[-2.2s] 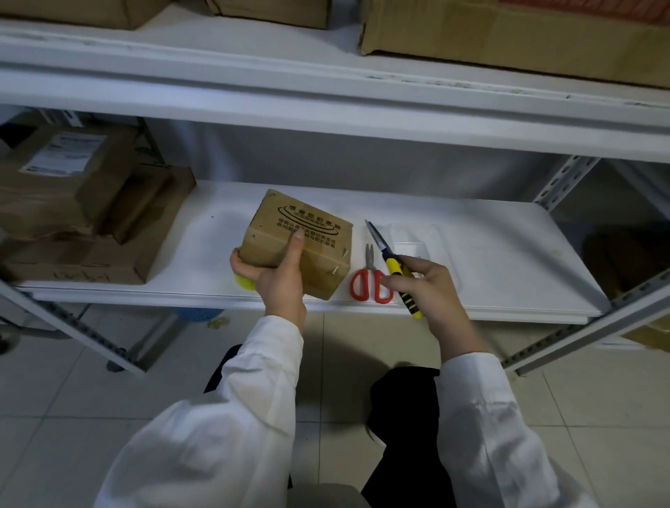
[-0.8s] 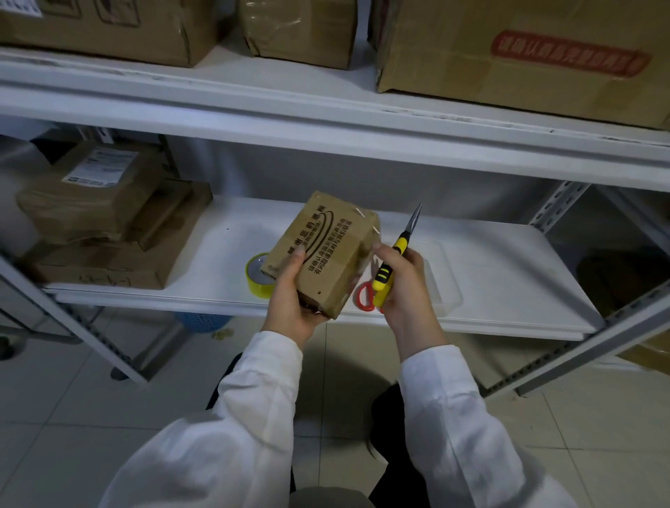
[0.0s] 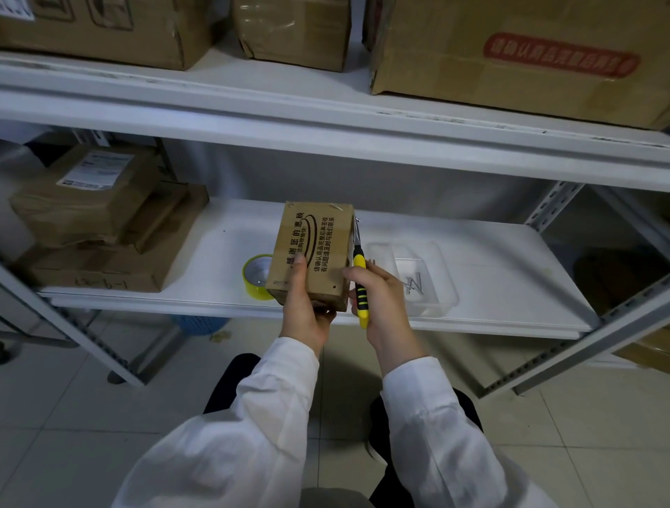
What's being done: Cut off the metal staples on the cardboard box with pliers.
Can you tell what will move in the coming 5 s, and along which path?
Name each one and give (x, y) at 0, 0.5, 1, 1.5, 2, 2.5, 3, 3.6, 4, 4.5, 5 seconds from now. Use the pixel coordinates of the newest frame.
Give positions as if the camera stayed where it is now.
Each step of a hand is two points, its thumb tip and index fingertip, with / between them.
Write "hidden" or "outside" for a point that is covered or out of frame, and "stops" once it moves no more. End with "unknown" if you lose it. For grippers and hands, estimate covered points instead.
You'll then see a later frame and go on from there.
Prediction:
small printed cardboard box: (312, 253) (317, 256) (319, 256) (312, 259) (325, 261) (332, 261) (353, 258) (361, 253) (339, 282) (307, 271) (306, 271)
yellow and black pliers: (359, 268) (365, 269) (369, 267) (379, 270) (419, 288) (431, 298) (392, 293) (401, 284) (393, 302) (377, 259) (338, 263)
thin metal nail: (356, 219) (363, 221) (370, 222) (377, 224) hidden hidden hidden hidden hidden hidden hidden
left hand: (306, 257)/(320, 255) (309, 259)/(330, 260) (311, 258)/(332, 263) (302, 261)/(327, 265) (316, 261)/(327, 267) (324, 260)/(332, 268) (350, 264)/(336, 277) (309, 251)/(322, 264) (335, 276)/(329, 265) (319, 264)/(278, 251) (317, 259)/(287, 252)
right hand: (342, 271)/(342, 261) (347, 274)/(347, 272) (351, 272)/(350, 270) (360, 275)/(365, 277) (402, 290)/(406, 292) (415, 305)/(422, 316) (376, 265)/(365, 271) (383, 264)/(371, 259) (367, 290)/(355, 281) (354, 278)/(377, 245) (329, 296)/(339, 248)

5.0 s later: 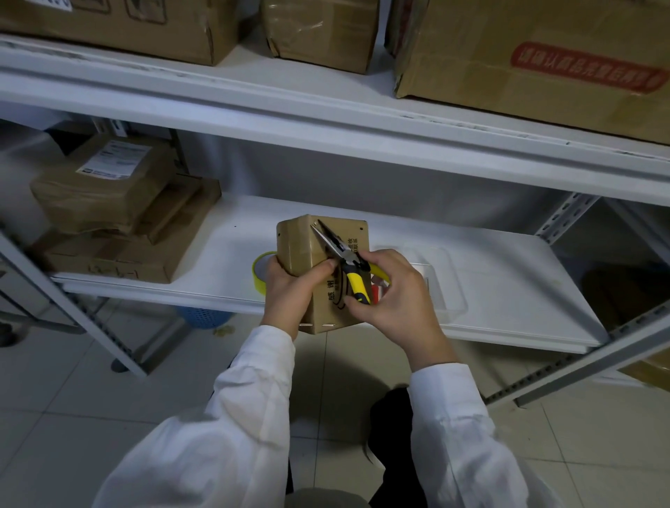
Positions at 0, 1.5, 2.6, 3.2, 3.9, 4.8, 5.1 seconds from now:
small printed cardboard box: (319, 270) (324, 270) (332, 262) (313, 240) (353, 237) (342, 286) (327, 270)
yellow and black pliers: (352, 264) (356, 254) (433, 295) (406, 280) (416, 274) (411, 257) (386, 269)
thin metal nail: (315, 224) (324, 211) hidden hidden hidden hidden hidden
left hand: (331, 259)/(301, 250) (332, 258)/(309, 256) (335, 254)/(316, 272) (311, 244)/(323, 246) (349, 256)/(369, 256) (345, 265)/(335, 255) (317, 241)/(320, 241)
right hand: (342, 296)/(354, 249) (349, 281)/(360, 238) (416, 311)/(425, 312) (388, 273)/(390, 283) (397, 250)/(400, 255) (381, 264)/(394, 248) (367, 282)/(364, 263)

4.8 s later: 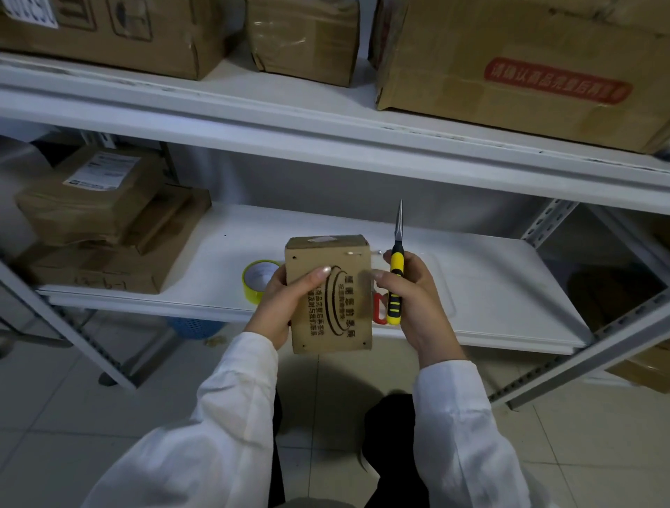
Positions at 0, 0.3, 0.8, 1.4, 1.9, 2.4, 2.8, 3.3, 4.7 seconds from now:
small printed cardboard box: (330, 293) (315, 277) (310, 277) (310, 272) (308, 275) (320, 274) (315, 279) (316, 277) (344, 286)
yellow and black pliers: (397, 263) (372, 276) (365, 278) (364, 270) (361, 270) (367, 271) (366, 270) (368, 271) (422, 296)
thin metal nail: (376, 252) (376, 252) (342, 225) (347, 225) (351, 225) (366, 228) (355, 226) (366, 229) (418, 265)
left hand: (332, 272)/(323, 263) (304, 249)/(307, 249) (300, 253)/(306, 249) (304, 254)/(303, 249) (306, 256)/(305, 250) (326, 257)/(309, 254) (319, 260)/(305, 257) (322, 257)/(307, 255) (332, 262)/(331, 261)
right hand: (368, 271)/(380, 254) (354, 288)/(351, 270) (352, 292)/(352, 289) (349, 274)/(344, 275) (343, 275)/(342, 275) (352, 263)/(350, 266) (350, 270)/(347, 271) (351, 272)/(347, 272) (406, 295)/(410, 297)

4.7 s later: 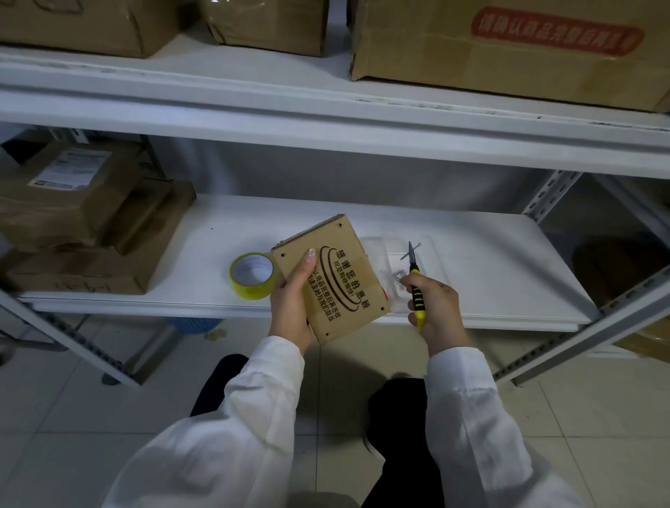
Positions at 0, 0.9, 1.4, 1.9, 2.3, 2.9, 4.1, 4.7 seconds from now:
small printed cardboard box: (331, 278) (334, 272) (329, 251) (312, 269) (315, 262) (315, 263) (288, 247) (292, 248)
yellow and black pliers: (416, 283) (404, 283) (404, 265) (392, 268) (390, 273) (388, 273) (368, 285) (358, 267)
left hand: (315, 254)/(316, 252) (300, 250)/(325, 250) (288, 246)/(303, 247) (300, 258)/(317, 254) (282, 256)/(308, 249) (317, 270)/(290, 248) (267, 251)/(273, 244) (271, 250)/(277, 246)
right hand: (399, 283)/(403, 285) (387, 266)/(385, 279) (377, 266)/(391, 252) (362, 278)/(373, 253) (362, 272)/(373, 263) (367, 272)/(372, 264) (355, 280)/(354, 284) (343, 294)/(357, 278)

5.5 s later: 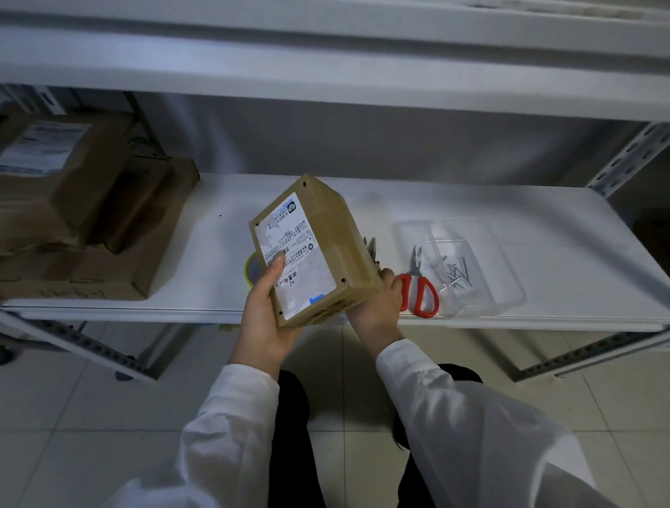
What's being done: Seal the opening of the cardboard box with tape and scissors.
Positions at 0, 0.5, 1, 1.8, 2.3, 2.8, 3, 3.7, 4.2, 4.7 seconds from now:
small printed cardboard box: (314, 251) (315, 251) (319, 245) (368, 245) (345, 244) (354, 269) (353, 265) (353, 259) (343, 270) (335, 266)
yellow and black pliers: (373, 260) (395, 277) stops
red-handled scissors: (416, 285) (412, 273) (400, 251) (400, 268) (400, 279) (416, 279) stops
yellow tape roll: (254, 270) (254, 270) (254, 270) (254, 270) (254, 270) (254, 270) (254, 270) (254, 270) (254, 270) (275, 274)
left hand: (284, 255)/(292, 246) (282, 255)/(291, 241) (284, 248)/(313, 240) (334, 247)/(367, 244) (328, 250)/(338, 241) (346, 281)/(333, 248) (343, 290)/(325, 241) (336, 258)/(311, 242) (324, 269)/(317, 277) (267, 297)/(275, 270)
right hand: (347, 283)/(367, 267) (403, 288)/(417, 272) (401, 262)/(404, 249) (403, 279)/(402, 283) (413, 231)/(398, 248) (380, 256)/(375, 233) (382, 258)/(373, 237) (376, 263)/(371, 240) (369, 276)/(357, 257) (375, 264)/(378, 250)

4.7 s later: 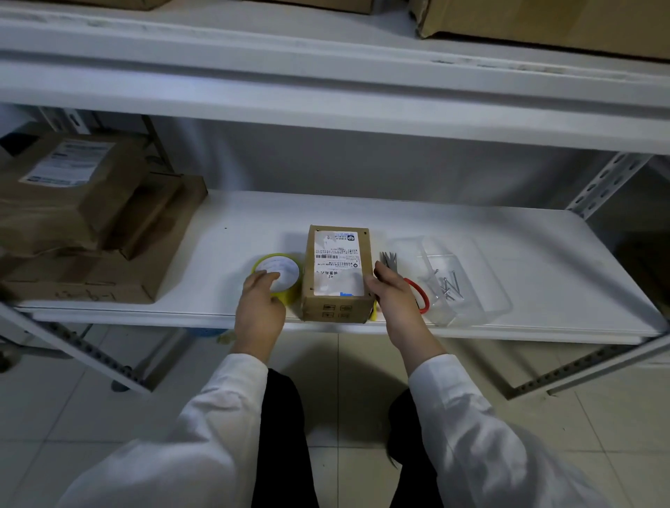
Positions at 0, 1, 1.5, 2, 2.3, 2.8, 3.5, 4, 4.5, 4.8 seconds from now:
yellow tape roll: (276, 279) (291, 248) (313, 281) (303, 337) (313, 356) (313, 337) (313, 336) (315, 339) (310, 351) (312, 347)
left hand: (267, 302)/(275, 278) (295, 264)/(285, 269) (339, 287)/(315, 299) (321, 289)/(320, 311) (319, 302)/(302, 303) (305, 297)/(315, 302) (305, 296)/(314, 300) (315, 298)/(313, 297) (317, 300)/(316, 324) (317, 299)/(314, 311)
right hand: (368, 272)/(371, 260) (327, 252)/(341, 217) (328, 244)/(322, 247) (326, 258)/(328, 260) (316, 278)/(316, 282) (310, 274)/(310, 279) (301, 269)/(307, 257) (297, 292)/(306, 260) (299, 292)/(306, 261) (300, 281)/(309, 257)

